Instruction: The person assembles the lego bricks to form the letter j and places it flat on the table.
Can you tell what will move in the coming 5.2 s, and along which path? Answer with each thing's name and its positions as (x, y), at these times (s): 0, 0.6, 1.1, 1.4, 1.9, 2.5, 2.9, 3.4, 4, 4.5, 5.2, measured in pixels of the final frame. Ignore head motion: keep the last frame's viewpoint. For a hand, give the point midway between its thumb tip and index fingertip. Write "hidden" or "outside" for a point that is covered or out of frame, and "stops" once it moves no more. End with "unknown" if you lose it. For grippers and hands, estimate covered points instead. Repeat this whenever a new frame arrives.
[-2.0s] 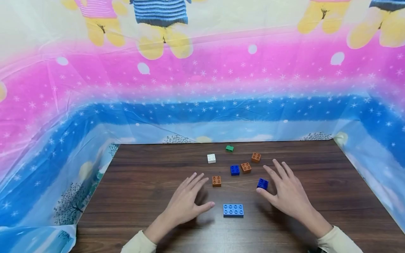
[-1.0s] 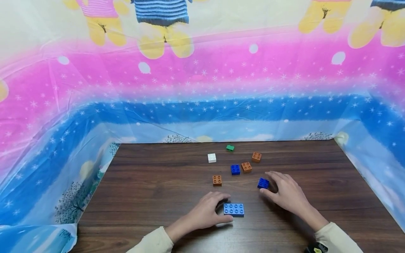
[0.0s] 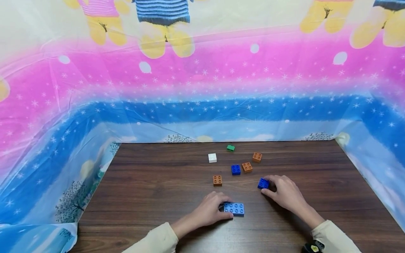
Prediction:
light blue 2x4 lego brick: (234, 209) (233, 202) (234, 199) stops
dark blue 2x2 lego brick: (263, 184) (263, 184) (261, 183) (258, 183) (251, 187) (246, 192) (245, 195) stops
left hand: (229, 205) (228, 198) (229, 195) stops
right hand: (256, 181) (256, 181) (254, 180) (251, 180) (244, 183) (240, 188) (238, 191) stops

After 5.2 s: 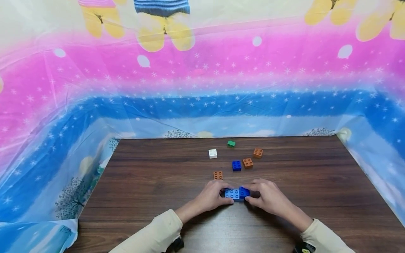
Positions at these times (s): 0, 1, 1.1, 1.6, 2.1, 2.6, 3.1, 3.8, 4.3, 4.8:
left hand: (229, 191) (229, 191) (229, 191) (229, 191) (229, 192) (226, 186) (218, 173) stops

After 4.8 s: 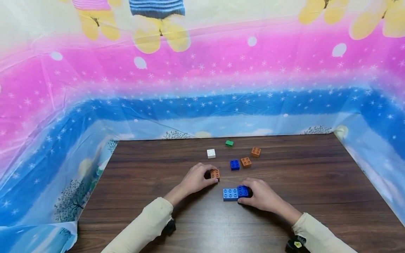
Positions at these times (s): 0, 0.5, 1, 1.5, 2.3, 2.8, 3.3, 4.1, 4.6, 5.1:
orange 2x2 lego brick: (215, 174) (215, 177) (218, 182) (221, 189) stops
left hand: (213, 172) (214, 174) (217, 180) (220, 186) (222, 189) (222, 189) (221, 190) (222, 190) (222, 190) (227, 189)

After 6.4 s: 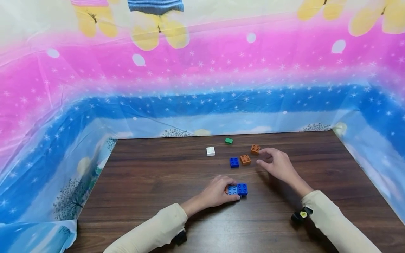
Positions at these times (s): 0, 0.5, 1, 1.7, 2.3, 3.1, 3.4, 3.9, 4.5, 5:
orange 2x2 lego brick: (255, 149) (255, 149) (256, 149) (256, 149) (257, 148) (254, 154) (252, 158) (249, 165) (245, 176) (245, 182)
right hand: (252, 155) (252, 147) (250, 147) (250, 148) (251, 147) (248, 153) (245, 157) (242, 164) (239, 175) (238, 179)

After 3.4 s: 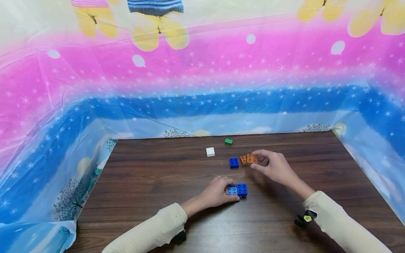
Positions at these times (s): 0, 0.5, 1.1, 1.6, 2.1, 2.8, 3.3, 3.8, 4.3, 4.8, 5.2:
orange 2x2 lego brick: (252, 159) (248, 166) (245, 177) (244, 182) (243, 185) stops
right hand: (245, 158) (242, 165) (239, 175) (238, 180) (238, 183) (236, 183) (236, 183) (237, 184) (236, 184) (239, 175) (242, 165)

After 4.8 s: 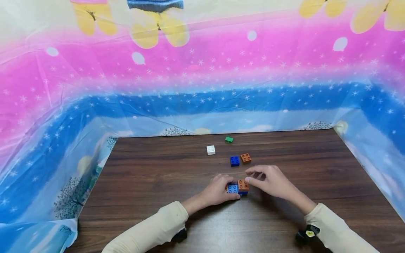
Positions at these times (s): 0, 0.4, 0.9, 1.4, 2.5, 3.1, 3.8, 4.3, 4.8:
orange 2x2 lego brick: (246, 158) (246, 158) (246, 158) (246, 158) (246, 158) (246, 158) (247, 158) (247, 161) (245, 169)
right hand: (240, 173) (243, 163) (243, 157) (240, 156) (239, 156) (240, 155) (239, 157) (240, 161) (238, 168)

